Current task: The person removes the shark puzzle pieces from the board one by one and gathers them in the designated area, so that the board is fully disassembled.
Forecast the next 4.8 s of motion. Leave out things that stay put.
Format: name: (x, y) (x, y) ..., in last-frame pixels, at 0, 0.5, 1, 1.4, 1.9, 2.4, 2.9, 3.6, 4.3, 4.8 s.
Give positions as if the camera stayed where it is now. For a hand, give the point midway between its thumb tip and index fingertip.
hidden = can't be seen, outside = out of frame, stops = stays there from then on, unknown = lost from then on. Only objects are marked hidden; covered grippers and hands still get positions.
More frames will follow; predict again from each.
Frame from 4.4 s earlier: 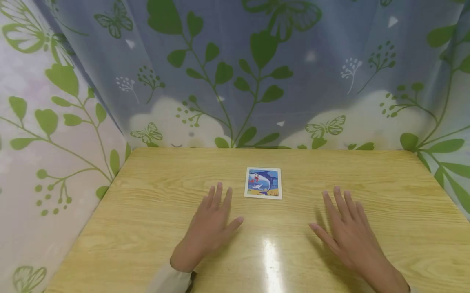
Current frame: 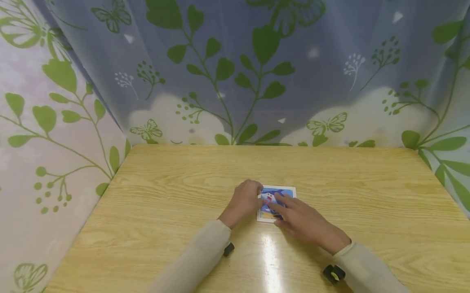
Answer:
blue and white shark snout puzzle piece: (267, 194) (267, 193) (267, 194) (267, 192) (265, 191) (229, 185) (213, 189) stops
left hand: (259, 197) (262, 191) (262, 191) (263, 189) (258, 185) (226, 180) (211, 183) (209, 185) (242, 189) (264, 200)
right hand: (271, 208) (271, 209) (271, 209) (272, 209) (271, 209) (272, 209) (272, 209) (272, 209) (282, 211) (281, 211)

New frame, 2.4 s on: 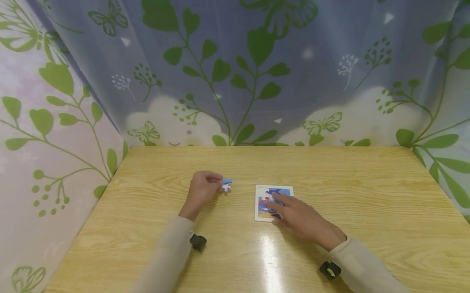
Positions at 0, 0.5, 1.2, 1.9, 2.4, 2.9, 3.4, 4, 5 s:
blue and white shark snout puzzle piece: (226, 185) (211, 189) stops
blue and red shark mouth puzzle piece: (263, 203) (263, 203) (263, 203) (263, 203) (263, 203) (267, 202) (267, 201) (267, 200) (244, 202)
left hand: (224, 180) (208, 184) (207, 185) (240, 189) (261, 199) (262, 201) (262, 200) (263, 195) (239, 195)
right hand: (269, 208) (269, 209) (270, 209) (279, 210) stops

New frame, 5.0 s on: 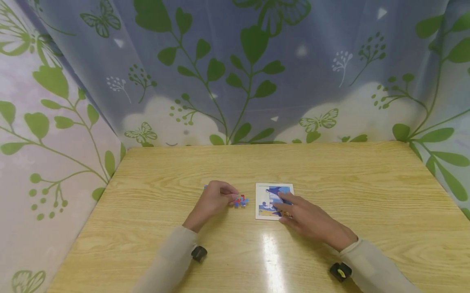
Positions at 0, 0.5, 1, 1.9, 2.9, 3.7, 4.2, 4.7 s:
blue and red shark mouth puzzle piece: (241, 201) (219, 201) (206, 202) (207, 200) hidden (209, 201) stops
left hand: (237, 194) (216, 194) (203, 196) (205, 194) (238, 197) (261, 207) stops

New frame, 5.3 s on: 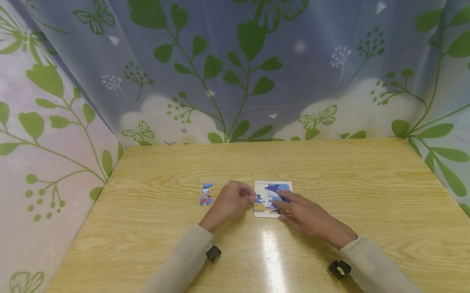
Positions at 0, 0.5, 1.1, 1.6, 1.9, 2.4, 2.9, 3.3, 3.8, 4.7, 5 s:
blue and yellow sand corner puzzle piece: (259, 203) (236, 198) (210, 199) (203, 208) stops
left hand: (254, 196) (233, 192) (209, 193) (201, 200) (199, 204) (201, 205) (203, 204) (211, 199) (242, 191) (264, 188) (265, 187)

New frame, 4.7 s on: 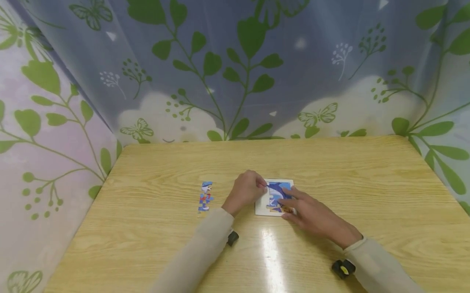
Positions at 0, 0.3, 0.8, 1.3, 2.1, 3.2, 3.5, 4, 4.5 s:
dark blue shark fin puzzle piece: (274, 186) (274, 186) (274, 186) (274, 185) (239, 182) (224, 187) stops
left hand: (264, 187) (265, 185) (266, 185) (265, 185) (232, 181) (216, 185) (220, 185) (248, 189) (269, 195)

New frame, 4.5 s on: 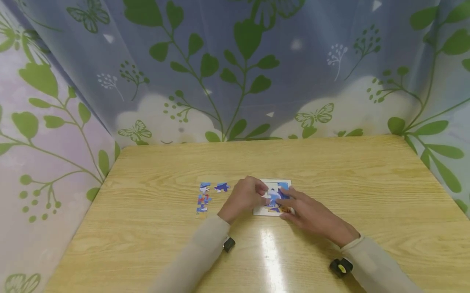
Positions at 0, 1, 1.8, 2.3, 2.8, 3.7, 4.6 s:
white and light blue shark belly puzzle piece: (273, 196) (273, 196) (269, 193) (243, 195) (222, 197) stops
left hand: (267, 195) (267, 196) (263, 189) (239, 190) (220, 192) (219, 193) (267, 202)

